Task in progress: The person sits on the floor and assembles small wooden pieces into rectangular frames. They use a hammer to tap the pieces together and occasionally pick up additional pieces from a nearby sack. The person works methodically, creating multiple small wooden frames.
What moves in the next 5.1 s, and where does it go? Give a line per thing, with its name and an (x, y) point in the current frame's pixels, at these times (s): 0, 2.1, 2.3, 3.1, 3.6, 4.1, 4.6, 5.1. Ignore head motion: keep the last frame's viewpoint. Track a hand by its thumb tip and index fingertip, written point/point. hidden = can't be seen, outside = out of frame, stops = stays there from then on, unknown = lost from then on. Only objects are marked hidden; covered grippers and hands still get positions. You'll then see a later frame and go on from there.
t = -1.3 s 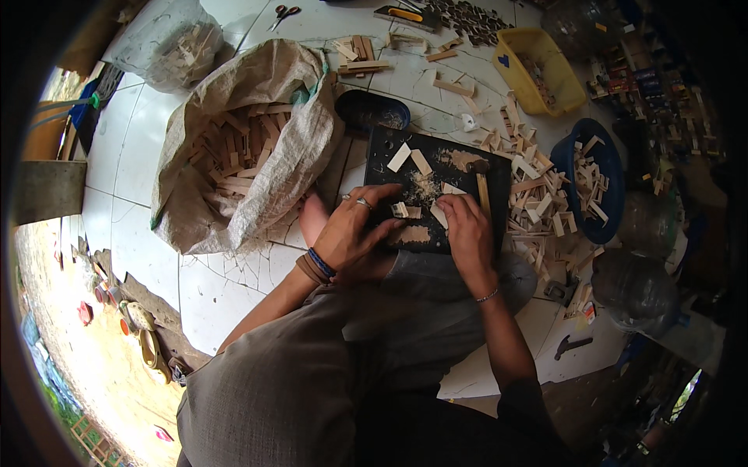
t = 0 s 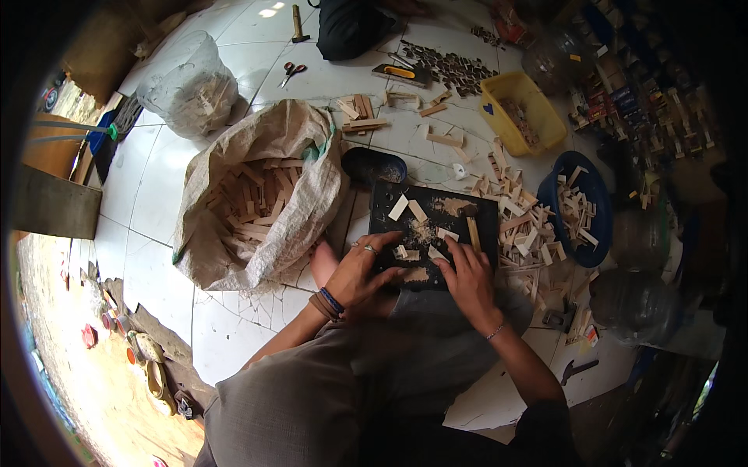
wooden-handled hammer: (473, 231) (473, 231) (473, 231) (473, 231) (473, 231) (473, 231) (482, 245) (450, 273)
pale flat wooden slat: (437, 255) (417, 252) (417, 251) (418, 251) (419, 252) (423, 252) stops
left hand: (399, 271)/(399, 232) (409, 268)/(403, 241) (409, 268)/(403, 241) (410, 267)/(404, 240) (408, 263)/(406, 245) stops
right hand: (438, 262)/(445, 238) (430, 246)/(429, 241) (432, 246)/(430, 242) (432, 246)/(431, 242) (430, 246)/(431, 242) (432, 247)/(431, 242) (489, 274)/(498, 273) (476, 315)/(475, 289)

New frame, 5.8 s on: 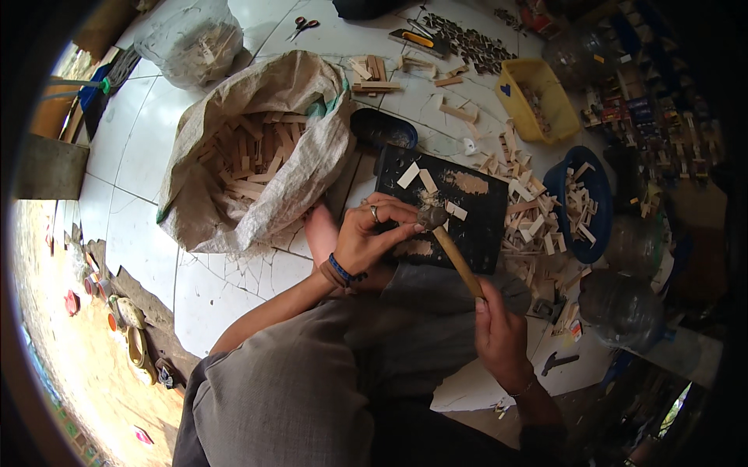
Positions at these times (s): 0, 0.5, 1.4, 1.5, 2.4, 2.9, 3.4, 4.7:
wooden-handled hammer: (453, 252) (469, 237) (473, 244) (470, 255) (475, 257) (447, 249) (487, 252) (457, 242)
small wooden frame assembly: (422, 226) (428, 226) (431, 210) (431, 211) (429, 205) (431, 201) (430, 205) (456, 218)
pale flat wooden slat: (438, 224) (438, 224) (435, 208) (436, 209) (433, 203) (436, 199) (434, 203) (461, 226)
left hand: (417, 231)/(418, 221) (420, 235)/(418, 218) (428, 233)/(424, 199) (430, 232)/(425, 199) (428, 228)/(417, 196) (429, 226)/(415, 193) (430, 225)/(414, 191) (411, 230)/(418, 207)
right hand: (479, 308)/(482, 277) (483, 290)/(483, 268) (477, 296)/(485, 265) (476, 307)/(485, 271) (470, 308)/(483, 279) (469, 301)/(476, 272) (477, 310)/(498, 282) (455, 257)/(465, 255)

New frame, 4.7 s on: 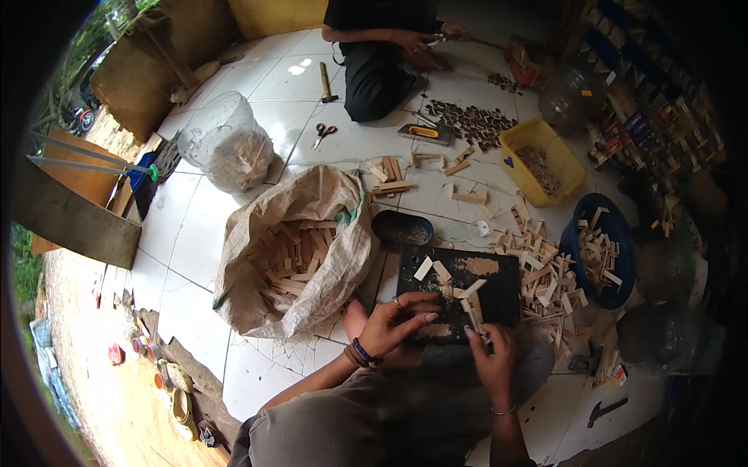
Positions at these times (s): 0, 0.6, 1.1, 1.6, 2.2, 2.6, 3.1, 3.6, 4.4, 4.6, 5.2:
wooden-handled hammer: (473, 320) (476, 315) (484, 318) (493, 322) stops
short pale wooden slat: (457, 295) (457, 295) (449, 291) (465, 297) (423, 281) (437, 271) (436, 273) (438, 266) (435, 261) (444, 259) hidden
short light-brown wooden slat: hidden hidden hidden (302, 251) (336, 252) (349, 255) (426, 281) stops
left hand: (428, 316)/(433, 296) (308, 243)/(304, 234) (304, 266)/(305, 258) (301, 245)/(303, 235) (335, 252)/(333, 237) (357, 268)/(353, 252) (397, 281)/(398, 260) (318, 265)/(307, 254) (310, 257)/(304, 250) (305, 258)/(300, 245) (291, 240)/(292, 227)
right hand: (473, 333)/(482, 330) (491, 317)/(492, 311) (453, 306)/(460, 290) (475, 311)/(468, 291) (437, 284)/(435, 275) (455, 264)/(452, 258) (457, 272)/(459, 261) (450, 274)/(457, 257) (453, 280)/(460, 259) (461, 273)/(467, 252) (432, 287)/(452, 259)

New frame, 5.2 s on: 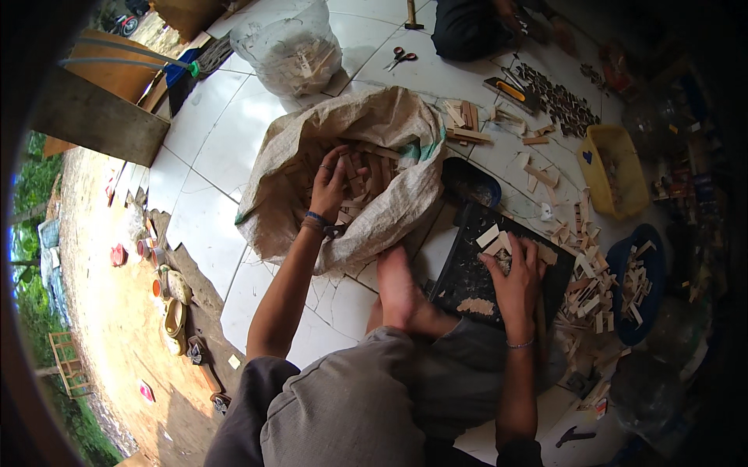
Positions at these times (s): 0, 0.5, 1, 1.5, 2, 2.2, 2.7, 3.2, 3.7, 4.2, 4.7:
short pale wooden slat: hidden hidden hidden hidden (472, 264) (476, 275) (474, 281) (473, 281) (465, 287) (469, 296) (463, 299)
short tan wooden slat: (505, 242) (502, 247) (501, 245) (495, 260) (495, 286) (481, 284) (481, 286) (476, 285) (468, 289) (473, 298) hidden
long brown wooden strip: (348, 167) (389, 195) (418, 228) (446, 261) (432, 262) (438, 275) (437, 278) (435, 280) (431, 277) (437, 285) (436, 282)
left hand: (343, 160)/(346, 147) (379, 168)/(378, 154) (476, 273)/(483, 252) (462, 274)/(465, 257) (459, 272)/(457, 264) (464, 287)/(461, 277) (463, 296)/(470, 275) (462, 297)/(467, 285) (455, 292)/(460, 278) (462, 299)/(466, 288) (462, 295)/(464, 292)
right hand: (486, 256)/(514, 234) (500, 259)/(510, 246) (499, 256)/(513, 238) (491, 266)/(497, 262) (502, 283)/(496, 278) (488, 286)/(485, 283) (486, 283)/(484, 284) (482, 285)/(479, 280) (465, 312)/(481, 275) (460, 317)/(476, 277) (457, 319)/(470, 276)

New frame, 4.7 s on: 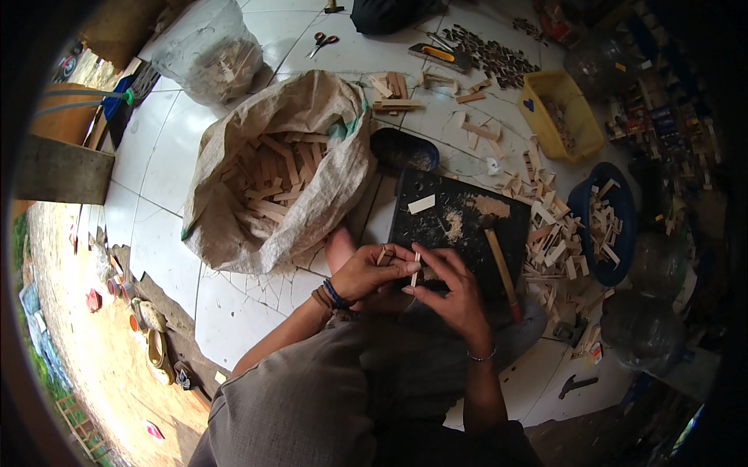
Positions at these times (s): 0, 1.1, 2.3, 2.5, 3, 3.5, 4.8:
short pale wooden slat: (415, 270) (451, 259) (471, 261) (465, 265) (459, 270) stops
long brown wooden strip: (383, 257) hidden (436, 251) (433, 257) (431, 264) (430, 265) hidden
left hand: (413, 266)/(416, 262) (405, 223)/(417, 209) (439, 263)/(444, 235) (439, 272)/(444, 246) (434, 279)/(441, 254) (435, 288)/(440, 256) (435, 288)/(442, 264)
right hand: (412, 291)/(415, 245) (452, 272)/(461, 252) (466, 270)/(469, 250) (466, 273)/(467, 253) (456, 269)/(458, 253) (451, 271)/(461, 250) (461, 271)/(451, 272)

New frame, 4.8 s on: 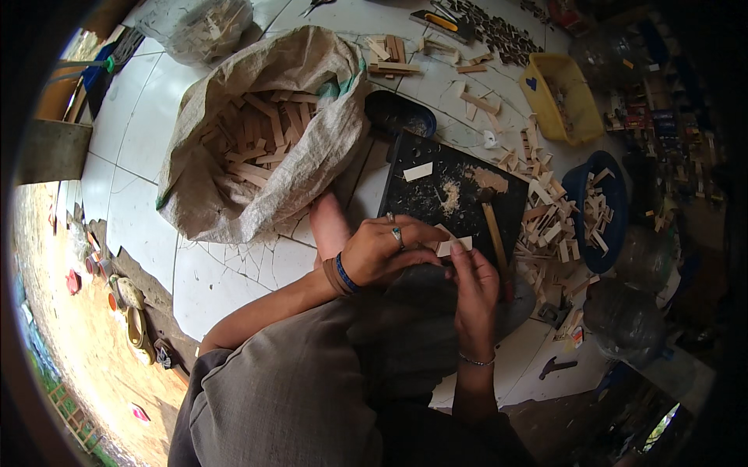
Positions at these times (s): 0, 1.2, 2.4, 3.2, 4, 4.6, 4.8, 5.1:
short pale wooden slat: (455, 246) (452, 244) (449, 241) (446, 242) (441, 240) stops
left hand: (430, 263)/(439, 237) (400, 112)/(403, 109) (389, 121)/(393, 114) (393, 110)/(394, 103) (441, 179)/(448, 180) (442, 162)/(443, 164) (432, 164)/(438, 161) (424, 159)/(431, 156)
right hand: (457, 246)/(446, 246) (453, 240)/(443, 251) (450, 238)/(439, 249) (447, 240)/(435, 241) (440, 239)/(431, 241) stops

